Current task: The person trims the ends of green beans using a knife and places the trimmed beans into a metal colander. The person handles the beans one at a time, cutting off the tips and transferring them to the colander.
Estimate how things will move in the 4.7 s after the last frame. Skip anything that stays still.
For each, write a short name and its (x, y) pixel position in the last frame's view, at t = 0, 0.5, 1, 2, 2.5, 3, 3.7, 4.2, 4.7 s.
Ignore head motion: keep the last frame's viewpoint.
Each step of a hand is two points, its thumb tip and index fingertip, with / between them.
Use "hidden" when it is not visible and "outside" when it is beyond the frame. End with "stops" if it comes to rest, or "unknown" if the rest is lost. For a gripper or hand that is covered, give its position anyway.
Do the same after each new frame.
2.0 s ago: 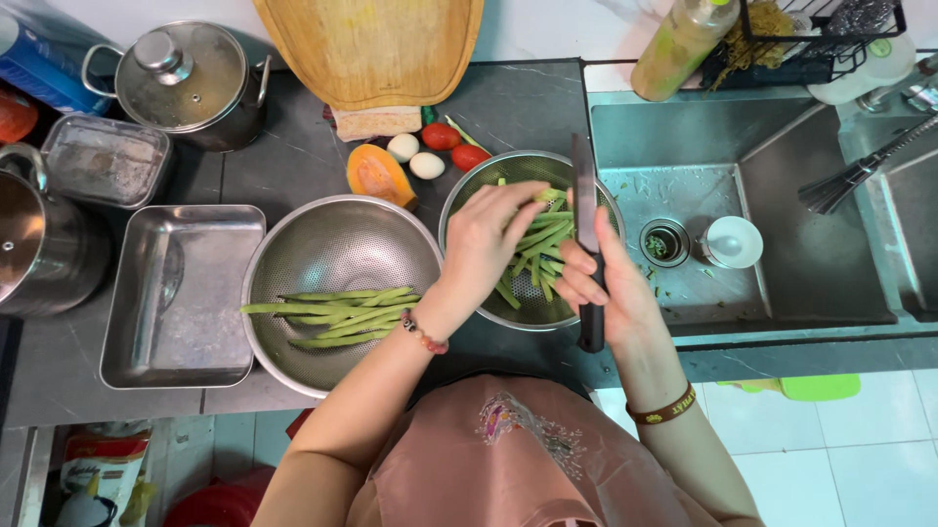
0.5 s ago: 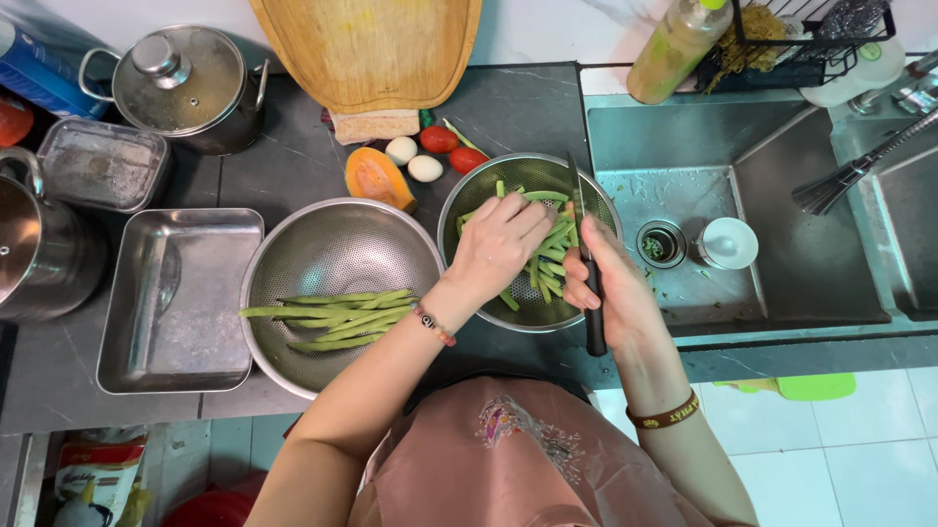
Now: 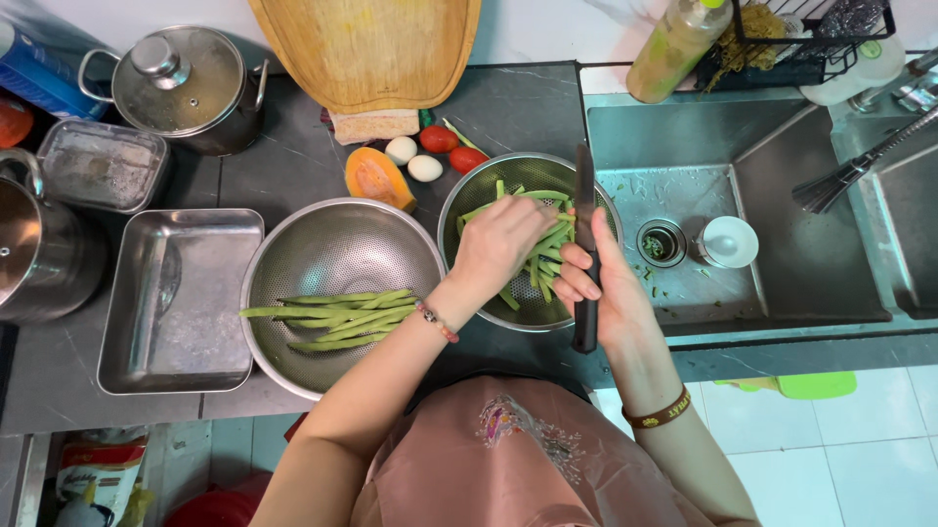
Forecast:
black-handled knife: (585, 246) (650, 253) (639, 265) (568, 269) (579, 250) (584, 251) (635, 262) (608, 244) (581, 260)
green bean: (554, 215) (521, 190) (509, 250) hidden hidden hidden hidden hidden hidden
green bean: hidden hidden hidden (471, 203) (469, 208) (486, 197) (523, 177) (530, 179) (499, 178)
left hand: (553, 220)/(556, 217) (508, 188)/(509, 178) (523, 224)/(500, 179) (479, 214)/(479, 200) (526, 212)/(525, 218) (535, 219)/(540, 220) (491, 179)/(489, 166) (491, 176)/(493, 165) (536, 197)/(533, 175)
right hand: (603, 212)/(568, 219) (676, 219)/(646, 228) (652, 226)/(635, 249) (565, 237)/(540, 215) (584, 221)/(552, 210) (597, 217)/(563, 225) (655, 228)/(621, 243) (629, 216)/(594, 203) (576, 235)/(571, 198)

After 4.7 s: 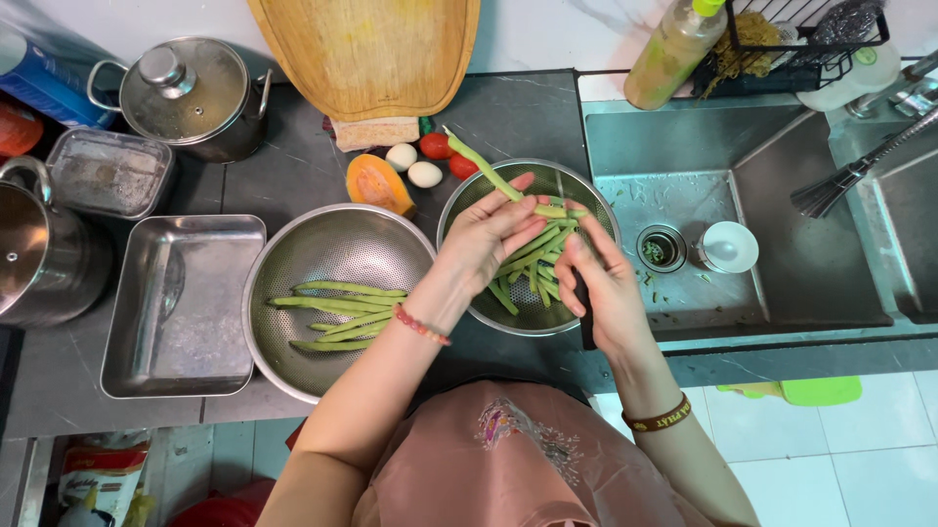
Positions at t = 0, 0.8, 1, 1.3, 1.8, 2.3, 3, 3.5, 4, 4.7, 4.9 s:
black-handled knife: (580, 263) (650, 245) (653, 260) (639, 258) (597, 257) (551, 266) (581, 248) (592, 242) (578, 249) (644, 253) (650, 261)
green bean: (500, 183) (523, 228) (523, 228) hidden hidden hidden hidden hidden hidden hidden hidden
green bean: (349, 287) (349, 287) (349, 287) (363, 294) (408, 252) (496, 224) (477, 219) (506, 217) (496, 213) (542, 190) (538, 190)
left hand: (536, 201)/(534, 180) (517, 232)/(500, 207) (445, 230)/(438, 219) (378, 308)/(377, 292) (432, 255)/(435, 251) (507, 228)/(511, 227) (537, 220)/(539, 222) (555, 223)/(563, 214) (543, 219)/(550, 217) (503, 189)/(503, 171) (492, 187)/(493, 171)
right hand: (576, 238)/(570, 203) (666, 208)/(639, 205) (669, 222)/(637, 239) (654, 219)/(616, 234) (602, 222)/(564, 226) (547, 247)/(540, 215) (600, 210)/(572, 231) (615, 210)/(578, 224) (588, 225)/(576, 228) (669, 216)/(640, 218) (673, 226)/(637, 238)

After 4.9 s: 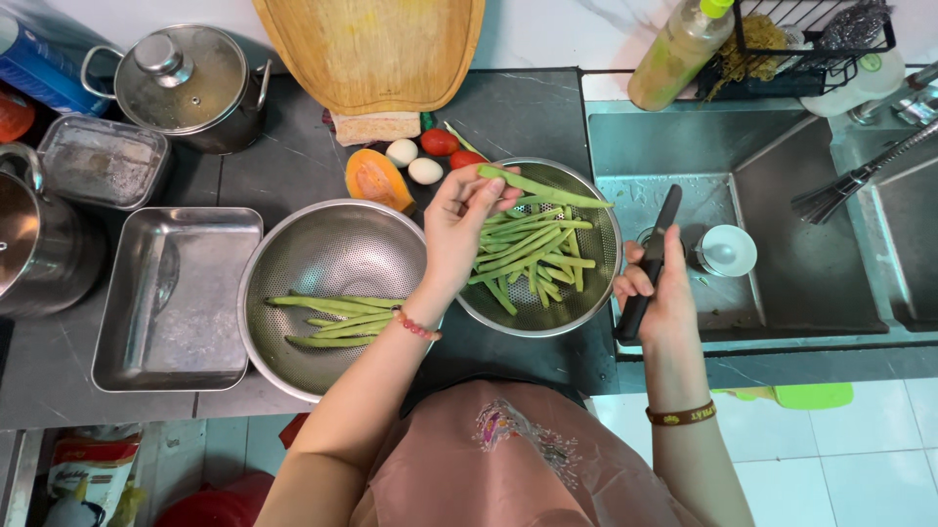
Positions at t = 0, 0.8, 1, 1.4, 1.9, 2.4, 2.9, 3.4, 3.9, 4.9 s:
black-handled knife: (651, 262) (593, 254) (595, 249) (598, 250) (642, 245) (638, 267) (546, 264) (593, 273) (676, 252) (662, 252)
green bean: (544, 189) (512, 206) (529, 242) (515, 204) (552, 191) (495, 172) (523, 174) (543, 178) (522, 253) (522, 253)
left hand: (495, 185)/(496, 168) (545, 204)/(542, 191) (556, 224)/(563, 209) (547, 210)/(543, 175) (550, 216)/(548, 193) (522, 195)/(523, 192) (533, 191)/(533, 200) (547, 195)/(545, 204) (425, 207)/(429, 198) (413, 231)/(417, 211)
right hand: (676, 228)/(638, 239) (598, 227)/(581, 200) (613, 217)/(578, 206) (619, 221)/(581, 225) (655, 214)/(627, 197) (656, 219)/(640, 217) (538, 279)/(539, 225) (591, 243)/(581, 206) (700, 217)/(673, 221) (682, 218)/(672, 212)

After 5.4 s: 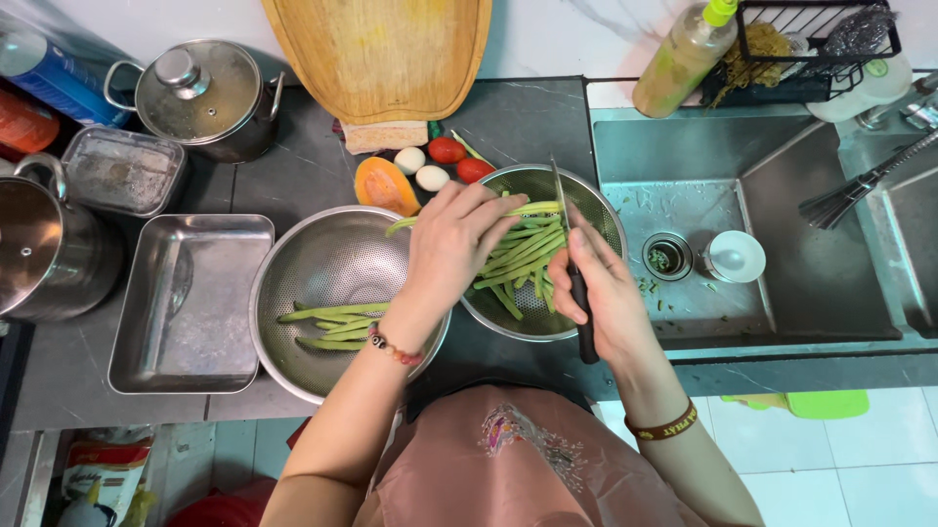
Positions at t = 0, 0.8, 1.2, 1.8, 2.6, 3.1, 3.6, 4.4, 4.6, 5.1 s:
black-handled knife: (573, 263) (601, 251) (651, 271) (602, 252) (604, 248) (584, 261) (591, 257) (613, 254) (686, 232) (737, 246)
green bean: (476, 214) (549, 220) (527, 196) (523, 199) (514, 197) (500, 253) (500, 266) (541, 198) (559, 212) (511, 195)
left hand: (519, 214)/(521, 202) (550, 227)/(553, 216) (493, 187)/(484, 179) (507, 205)/(499, 185) (467, 188)/(469, 191) (546, 236)/(559, 224) (550, 251)/(567, 242) (564, 241)/(563, 200) (562, 262)/(565, 219) (522, 222)/(518, 205)
right hand: (582, 233)/(559, 205) (625, 222)/(585, 222) (671, 229)/(684, 226) (613, 223)/(584, 206) (615, 234)/(598, 218) (595, 236)/(569, 227) (614, 223)/(594, 261) (622, 231)/(602, 230) (710, 205)/(682, 203) (768, 211)/(744, 210)

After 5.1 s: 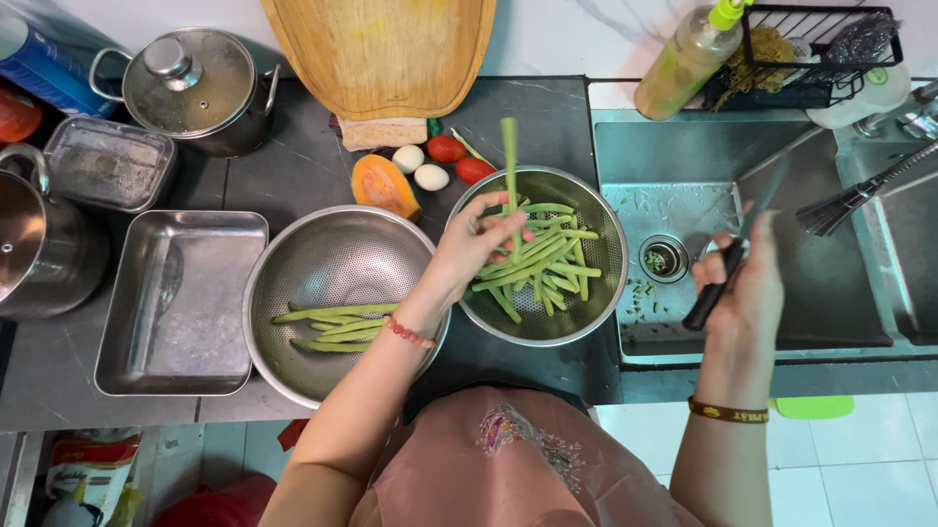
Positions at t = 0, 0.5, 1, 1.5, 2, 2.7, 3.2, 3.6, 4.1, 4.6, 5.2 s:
black-handled knife: (736, 246) (594, 266) (537, 272) (579, 255) (544, 276) (539, 278) (542, 280) (541, 273) (626, 249) (691, 254) (677, 267)
green bean: (511, 190) (512, 181) (521, 174) (533, 180) (524, 176) (528, 173) (518, 172) (514, 166) (537, 202) (530, 240) (530, 240)
left hand: (523, 218)/(518, 201) (507, 179)/(517, 178) (519, 176)/(525, 177) (528, 187)/(531, 185) (519, 185)/(524, 183) (524, 188)/(526, 182) (514, 182)/(518, 178) (517, 184)/(514, 174) (526, 212)/(531, 205) (450, 220)/(441, 213) (371, 293)/(372, 293)
right hand: (769, 212)/(744, 211) (583, 264)/(591, 212) (522, 286)/(522, 233) (573, 246)/(560, 215) (543, 292)/(529, 245) (537, 283)/(524, 244) (543, 290)/(527, 238) (542, 278)/(529, 241) (637, 223)/(620, 227) (716, 213)/(683, 230) (694, 223)/(710, 211)

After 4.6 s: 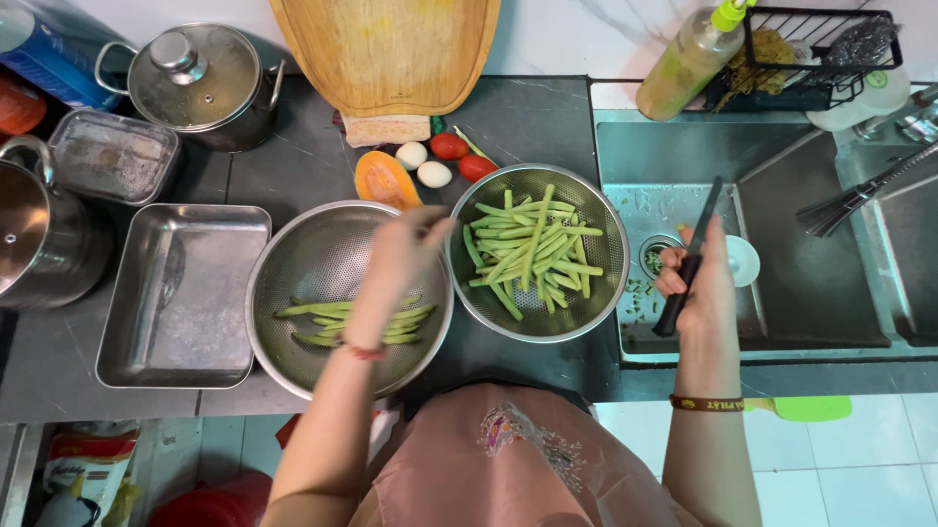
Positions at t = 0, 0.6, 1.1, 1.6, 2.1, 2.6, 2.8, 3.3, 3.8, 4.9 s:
black-handled knife: (692, 256) (678, 269) (655, 267) (558, 251) (586, 248) (605, 244) (619, 249) (682, 266) (691, 282) (602, 241)
green bean: (337, 306) (355, 308) (374, 264) (522, 212) (504, 244) (575, 223) (552, 235) (486, 172) (484, 171) (529, 182)
left hand: (453, 219)/(444, 213) (373, 291)/(374, 292) (383, 270)/(387, 259) (517, 218)/(524, 207) (552, 229)/(555, 219) (562, 231)/(571, 211) (541, 214)/(544, 190) (419, 161)/(417, 148) (415, 160)/(415, 152) (473, 180)/(474, 152)
right hand: (718, 215)/(684, 232) (695, 225)/(711, 213) (673, 218)/(664, 207) (557, 242)/(549, 203) (602, 221)/(574, 224) (629, 212)/(583, 211) (641, 215)/(599, 219) (710, 235)/(683, 244) (719, 244)/(710, 242) (620, 211)/(585, 199)

